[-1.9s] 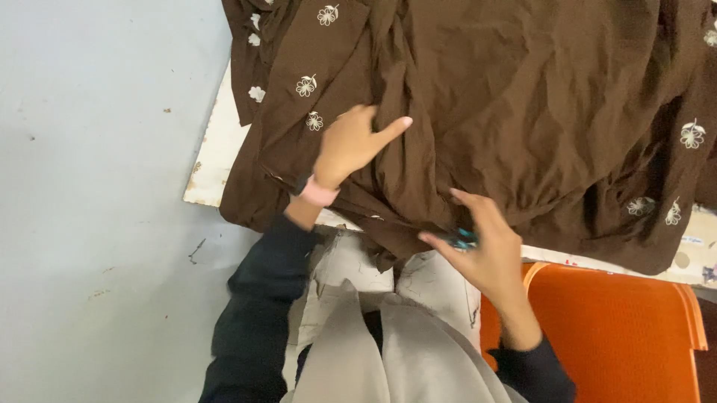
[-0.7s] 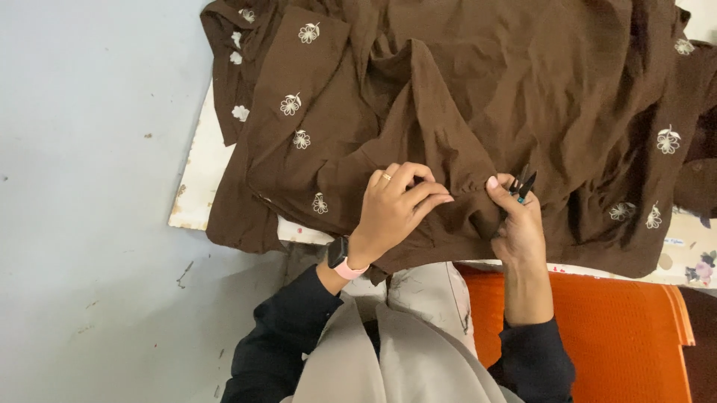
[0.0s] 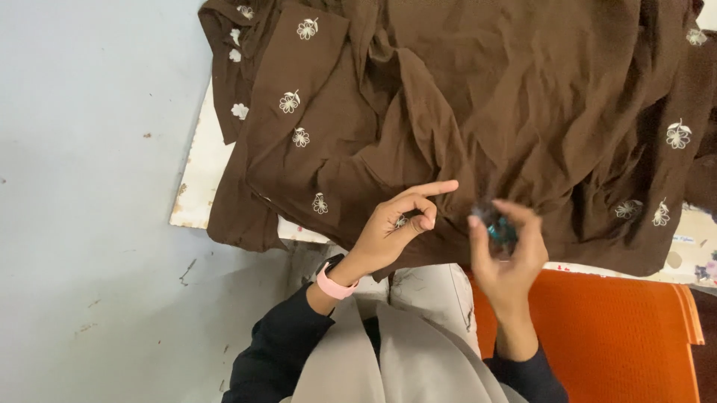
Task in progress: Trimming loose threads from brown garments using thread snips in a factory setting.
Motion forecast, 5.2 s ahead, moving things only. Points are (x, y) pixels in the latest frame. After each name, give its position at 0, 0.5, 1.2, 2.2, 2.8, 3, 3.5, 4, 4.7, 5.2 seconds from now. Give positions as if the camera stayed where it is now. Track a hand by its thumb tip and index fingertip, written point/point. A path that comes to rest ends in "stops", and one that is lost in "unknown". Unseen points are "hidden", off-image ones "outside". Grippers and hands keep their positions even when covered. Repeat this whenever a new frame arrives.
teal and black thread snips: (495, 226) (451, 229) (397, 271) (405, 287) (413, 295) (443, 294) (448, 261) (439, 256) (392, 201) (391, 223)
brown garment with white embroidered flowers: (485, 123) (490, 128) (495, 133) (468, 149) (486, 151) (482, 151) (480, 149) (478, 145) (458, 141) (448, 131)
left hand: (433, 219)/(433, 226) (439, 230)/(439, 234) (417, 125)/(364, 103) (303, 236)/(286, 227) (418, 238)/(418, 240) (412, 250)/(416, 247) (419, 240)/(420, 235) (419, 240)/(415, 238) (336, 206)/(319, 175) (358, 213)/(327, 170)
right hand: (472, 219)/(495, 204) (456, 228)/(460, 227) (406, 265)/(396, 252) (420, 278)/(401, 254) (419, 286)/(404, 257) (417, 288)/(426, 266) (435, 258)/(450, 253) (427, 254)/(444, 246) (373, 200)/(383, 185) (363, 213)/(369, 195)

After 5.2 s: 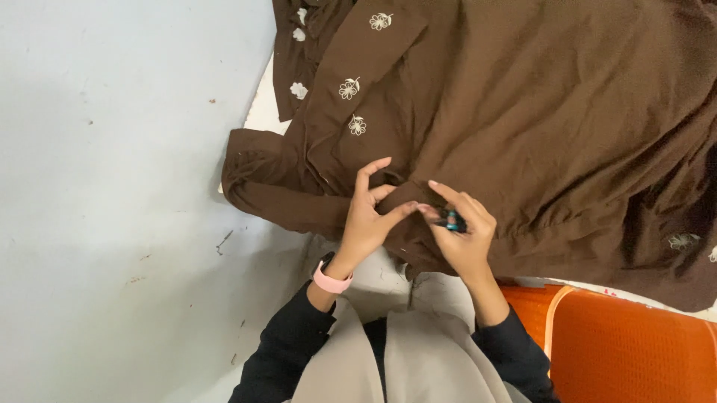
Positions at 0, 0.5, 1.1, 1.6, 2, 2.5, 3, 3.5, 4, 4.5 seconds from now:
teal and black thread snips: (448, 221) (471, 221) (423, 198) (474, 218) (532, 241) (484, 297) (486, 329) (482, 330) (495, 344) (474, 313)
brown garment with white embroidered flowers: (527, 134) (523, 132) (529, 127) (576, 122) (576, 139) (572, 155) (586, 193) (585, 195) (578, 191) (591, 173)
left hand: (416, 206)/(389, 159) (400, 203)/(384, 160) (276, 161)/(259, 155) (368, 155)/(349, 140) (404, 212)/(409, 200) (422, 268)/(418, 250) (429, 305)/(429, 273) (440, 322)/(437, 290) (439, 314)/(436, 293) (459, 302)/(461, 287)
right hand: (420, 207)/(430, 189) (439, 204)/(448, 183) (435, 199)/(421, 182) outside (507, 242)/(534, 215) (447, 273)/(446, 276) (463, 319)/(479, 304) (460, 324)/(469, 317) (455, 324)/(479, 309) (479, 291)/(481, 294)

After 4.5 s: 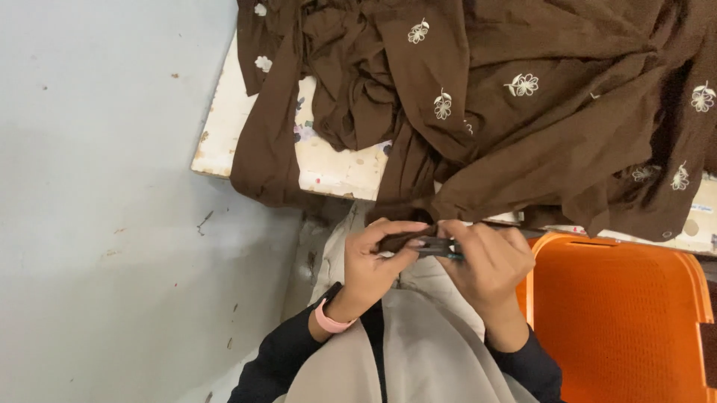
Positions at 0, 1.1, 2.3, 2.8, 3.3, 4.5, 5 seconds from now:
teal and black thread snips: (439, 247) (453, 199) (497, 192) (470, 195) (480, 190) (475, 198) (473, 198)
brown garment with white embroidered flowers: (532, 95) (521, 77) (531, 77) (530, 77) (528, 79) (527, 68) (528, 68)
left hand: (424, 238)/(424, 222) (418, 197)/(413, 174) (427, 178)/(420, 162) (426, 177)/(419, 162) (431, 185)/(425, 168) (435, 178)/(440, 192) (433, 184)/(435, 198)
right hand: (443, 227)/(444, 228) (440, 196)/(446, 189) (469, 172)/(469, 177) (453, 195)/(464, 182) (455, 188)/(467, 180) (455, 197)/(464, 188) (456, 195)/(461, 191)

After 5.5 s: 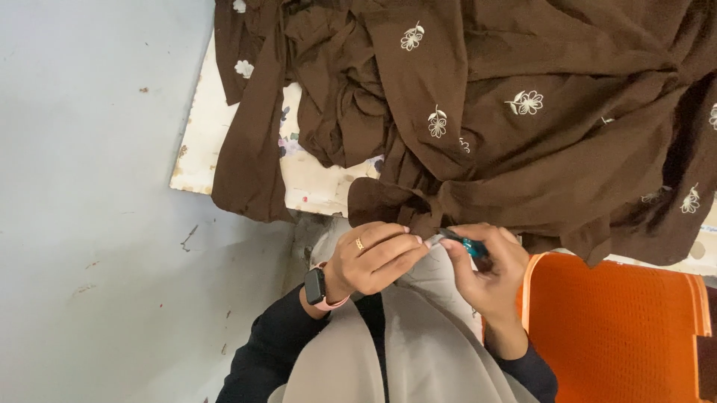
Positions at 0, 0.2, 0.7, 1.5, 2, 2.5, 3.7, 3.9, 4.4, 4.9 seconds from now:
teal and black thread snips: (466, 244) (463, 236) (508, 255) (549, 284) (547, 253) (624, 271) (632, 272) (563, 268) (459, 273) (451, 278)
brown garment with white embroidered flowers: (532, 110) (534, 111) (544, 110) (563, 107) (576, 112) (598, 107) (587, 114) (569, 115) (539, 117) (525, 114)
left hand: (422, 233)/(423, 250) (441, 260)/(443, 262) (447, 263)/(435, 255) (480, 236)/(475, 213) (511, 256)/(516, 251) (561, 243)/(559, 241) (538, 256)/(544, 235) (501, 253)/(502, 224) (442, 252)/(447, 234) (423, 239)/(421, 211)
right hand: (446, 241)/(454, 235) (443, 228)/(457, 209) (472, 247)/(484, 239) (520, 287)/(531, 268) (546, 246)/(546, 243) (583, 245)/(607, 235) (598, 247)/(587, 248) (527, 248)/(534, 252) (462, 236)/(462, 236) (445, 236)/(447, 228)

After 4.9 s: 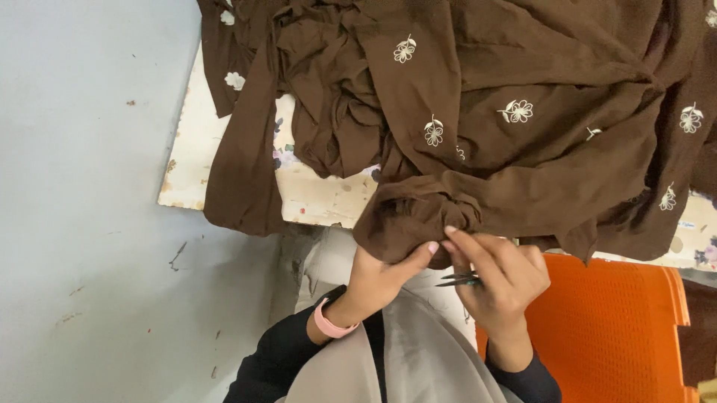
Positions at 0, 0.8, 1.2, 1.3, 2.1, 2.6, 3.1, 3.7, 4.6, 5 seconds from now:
teal and black thread snips: (462, 280) (515, 327) (484, 262) (482, 263) (505, 259) (502, 253) (499, 282) (527, 274) (465, 281) (505, 291)
left hand: (432, 242)/(429, 214) (442, 259)/(439, 237) (448, 257)/(445, 237) (451, 259)/(452, 236) (410, 216)/(389, 188) (340, 183)/(388, 171) (446, 237)/(438, 201) (440, 235)/(434, 202) (448, 254)/(458, 253) (455, 237)/(449, 228)
right hand: (453, 239)/(454, 230) (464, 311)/(462, 301) (488, 260)/(494, 252) (487, 262)/(489, 251) (474, 250)/(478, 250) (468, 236)/(480, 217) (476, 236)/(480, 236) (507, 253)/(499, 249) (478, 239)/(473, 240) (487, 254)/(488, 243)

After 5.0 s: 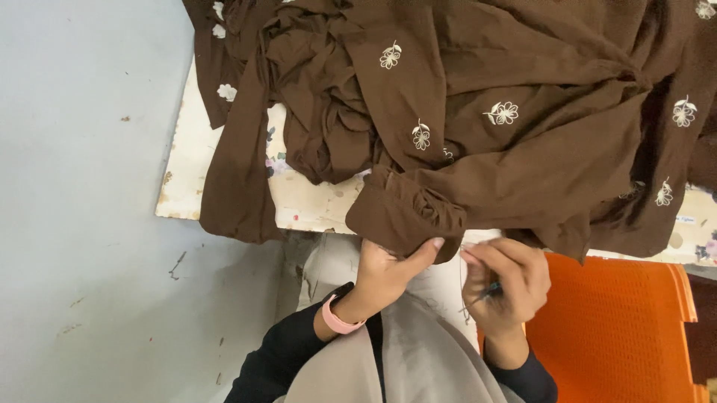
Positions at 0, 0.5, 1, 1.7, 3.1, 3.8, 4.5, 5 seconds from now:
teal and black thread snips: (488, 292) (473, 291) (482, 285) (488, 283) (462, 273) (493, 292) (456, 286) (455, 291)
left hand: (439, 239)/(433, 231) (454, 247)/(440, 214) (453, 246)/(440, 223) (414, 240)/(418, 222) (434, 248)/(430, 229) (436, 244)/(426, 227) (435, 249)/(437, 257) (431, 256)/(434, 257)
right hand: (470, 256)/(471, 245) (450, 241)/(448, 246) (449, 246)/(452, 248) (468, 242)/(467, 244) (460, 241)/(454, 242) (480, 259)/(473, 249) (437, 243)/(444, 242) (435, 258)/(439, 246)

